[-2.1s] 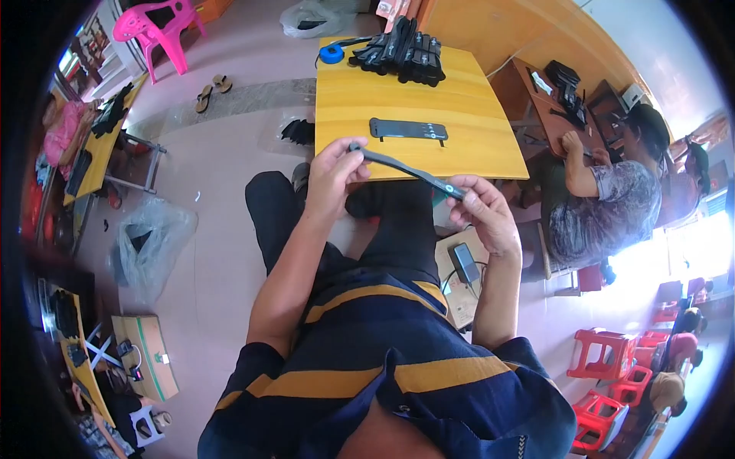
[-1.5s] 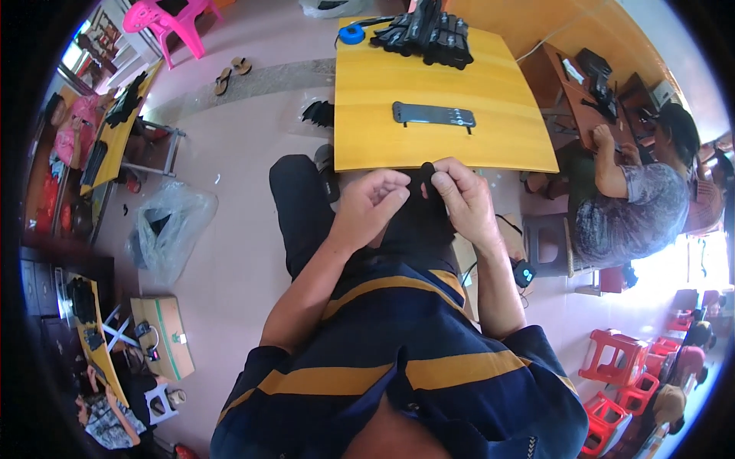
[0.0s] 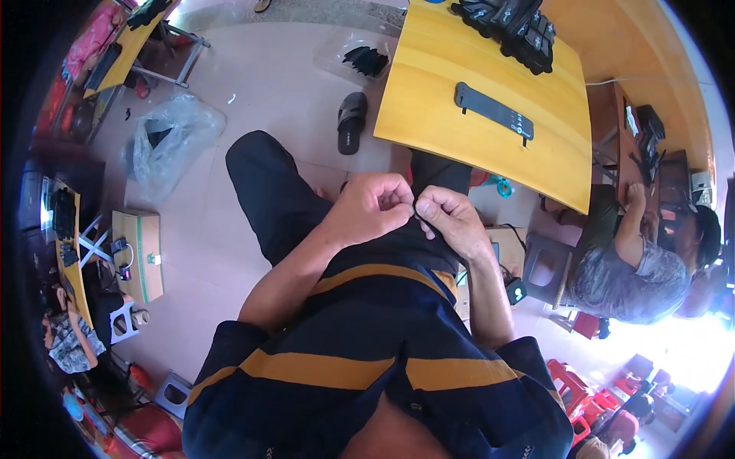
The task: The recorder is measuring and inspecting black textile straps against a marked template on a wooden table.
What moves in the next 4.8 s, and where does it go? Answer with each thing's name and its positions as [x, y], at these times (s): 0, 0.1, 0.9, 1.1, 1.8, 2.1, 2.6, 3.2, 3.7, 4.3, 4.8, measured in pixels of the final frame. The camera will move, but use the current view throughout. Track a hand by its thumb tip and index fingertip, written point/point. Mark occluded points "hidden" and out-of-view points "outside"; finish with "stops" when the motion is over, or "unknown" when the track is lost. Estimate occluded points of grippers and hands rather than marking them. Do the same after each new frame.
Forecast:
clear printed sleeve of black straps: [416, 212] [413, 208] [411, 208] [411, 211] [417, 200] [416, 195] [418, 193] [415, 195] [415, 194] [438, 185] [455, 178]
left hand: [409, 211]/[405, 210] [405, 209]/[402, 209] [403, 212]/[401, 211] [405, 215]/[403, 215] [416, 198]/[408, 199] [411, 197]/[404, 200] [413, 203]/[401, 206] [405, 197]/[401, 200] [415, 202]/[405, 194] [424, 197]/[412, 202] [343, 137]/[343, 148]
right hand: [419, 201]/[419, 217] [415, 199]/[416, 216] [411, 201]/[415, 218] [413, 204]/[417, 222] [418, 195]/[428, 207] [415, 197]/[422, 201] [417, 203]/[425, 200] [419, 198]/[425, 199] [423, 199]/[428, 201] [425, 189]/[425, 205] [488, 183]/[476, 199]

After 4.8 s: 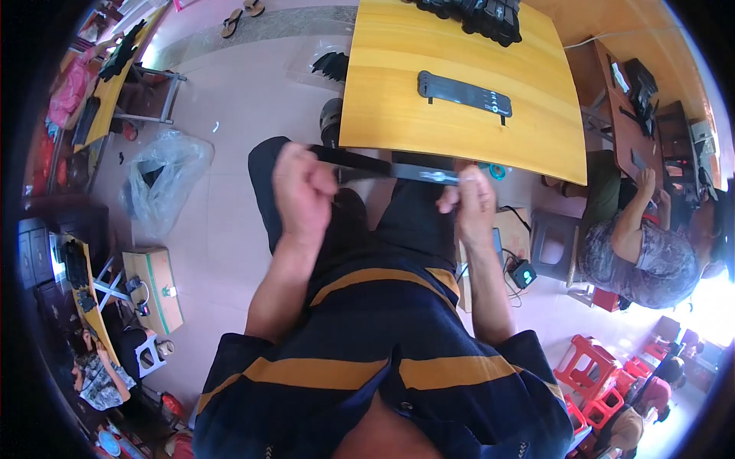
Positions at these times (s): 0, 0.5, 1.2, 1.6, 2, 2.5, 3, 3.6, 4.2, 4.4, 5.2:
clear printed sleeve of black straps: [427, 174] [467, 208] [413, 216] [410, 210] [394, 215] [411, 192] [422, 200] [402, 208] [394, 211] [390, 211] [381, 214]
black textile strap: [365, 163] [165, 141] [408, 24] [391, 28] [407, 20] stops
left hand: [307, 154]/[308, 165] [152, 152]/[155, 164] [360, 7]/[365, 12] [344, 28]/[342, 38] [345, 40]/[340, 38] [407, 204]/[411, 190] [418, 215]/[419, 201] [393, 213]/[391, 210] [384, 213]/[382, 210] [380, 214]/[378, 213] [373, 220]/[373, 216]
right hand: [466, 172]/[456, 191] [523, 197]/[515, 212] [461, 196]/[454, 214] [458, 190]/[451, 208] [440, 190]/[435, 209] [432, 186]/[422, 198] [423, 209]/[427, 191] [407, 219]/[408, 202] [396, 220]/[398, 203] [394, 220]/[395, 204] [386, 223]/[387, 207]

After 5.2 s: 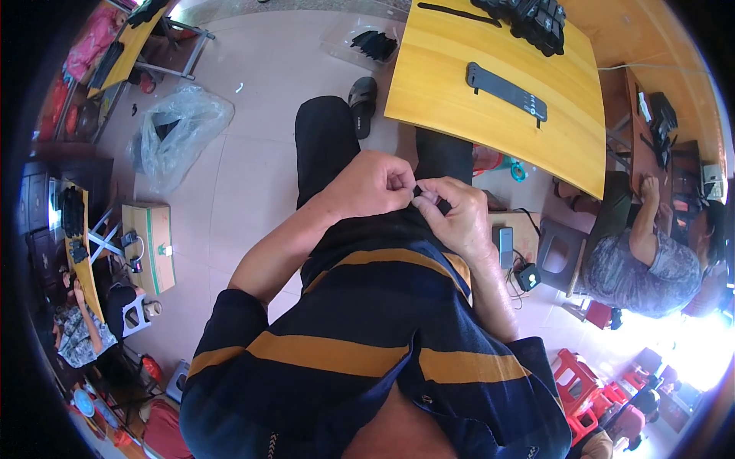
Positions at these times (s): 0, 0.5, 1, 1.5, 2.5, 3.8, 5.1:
clear printed sleeve of black straps: [417, 190] [416, 187] [414, 185] [418, 185] [433, 180] [427, 187] [490, 169]
left hand: [408, 195]/[408, 192] [408, 193]/[407, 189] [404, 187]/[401, 188] [411, 190]/[407, 189] [425, 186]/[419, 187] [422, 195]/[413, 186] [270, 106]/[273, 113]
right hand: [421, 200]/[424, 185] [419, 196]/[422, 182] [418, 194]/[418, 180] [424, 192]/[422, 178] [432, 184]/[438, 180] [433, 185]/[440, 183] [546, 197]/[554, 207]

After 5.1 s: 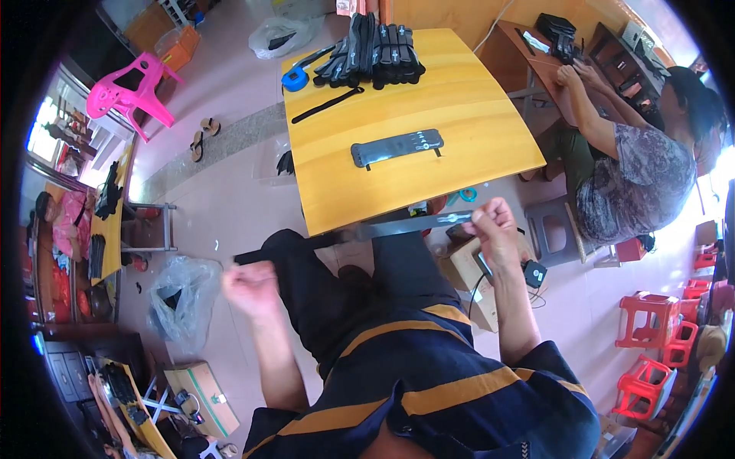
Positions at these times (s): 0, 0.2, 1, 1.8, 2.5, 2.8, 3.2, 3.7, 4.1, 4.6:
clear printed sleeve of black straps: [416, 224] [456, 235] [406, 267] [394, 263] [385, 255] [386, 257] [388, 255] [389, 254] [385, 264] [385, 269]
black textile strap: [293, 246] [172, 275] [258, 183] [343, 120] stops
left hand: [230, 270]/[235, 274] [161, 281]/[168, 290] [349, 75]/[349, 86] [308, 139]/[311, 148] [371, 234]/[367, 220] [390, 267]/[386, 252] [395, 267]/[392, 256] [385, 263]/[388, 254] [382, 271]/[382, 271] [382, 275]/[379, 276]
right hand: [478, 212]/[491, 214] [508, 223]/[515, 221] [437, 253]/[432, 249] [426, 247]/[420, 244] [408, 245]/[403, 240] [398, 250]/[393, 242] [392, 259]/[391, 245] [393, 249]/[393, 246] [386, 263]/[390, 261] [384, 266]/[389, 268]

